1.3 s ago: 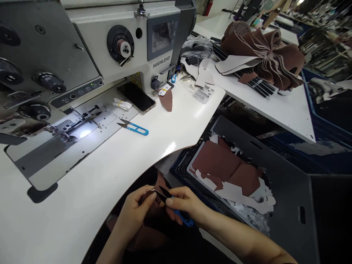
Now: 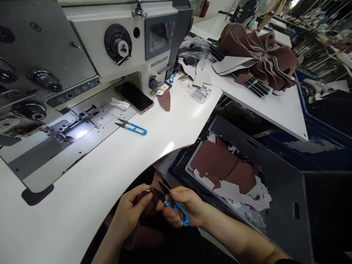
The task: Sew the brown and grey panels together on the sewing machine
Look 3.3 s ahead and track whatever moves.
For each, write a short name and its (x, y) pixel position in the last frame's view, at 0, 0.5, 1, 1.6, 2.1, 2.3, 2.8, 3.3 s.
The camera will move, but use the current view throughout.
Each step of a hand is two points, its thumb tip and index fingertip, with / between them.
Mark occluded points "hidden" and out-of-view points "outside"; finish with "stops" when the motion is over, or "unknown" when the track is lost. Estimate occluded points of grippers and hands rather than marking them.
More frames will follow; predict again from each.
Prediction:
blue thread snips: (175, 203) (174, 185) (165, 182) (174, 171) (173, 201) (175, 202) (172, 191) (168, 186)
left hand: (153, 194)/(153, 195) (153, 194)/(156, 192) (154, 201)/(150, 199) (152, 189)/(153, 191) (153, 190)/(153, 190) (153, 190)/(152, 190) (153, 191)/(154, 191) (152, 197)/(153, 200)
right hand: (172, 191)/(158, 210) (168, 195)/(159, 188) (159, 196)/(161, 194) (169, 177)/(167, 172) (168, 188)/(163, 206) (169, 188)/(164, 207) (169, 185)/(165, 194) (159, 197)/(169, 194)

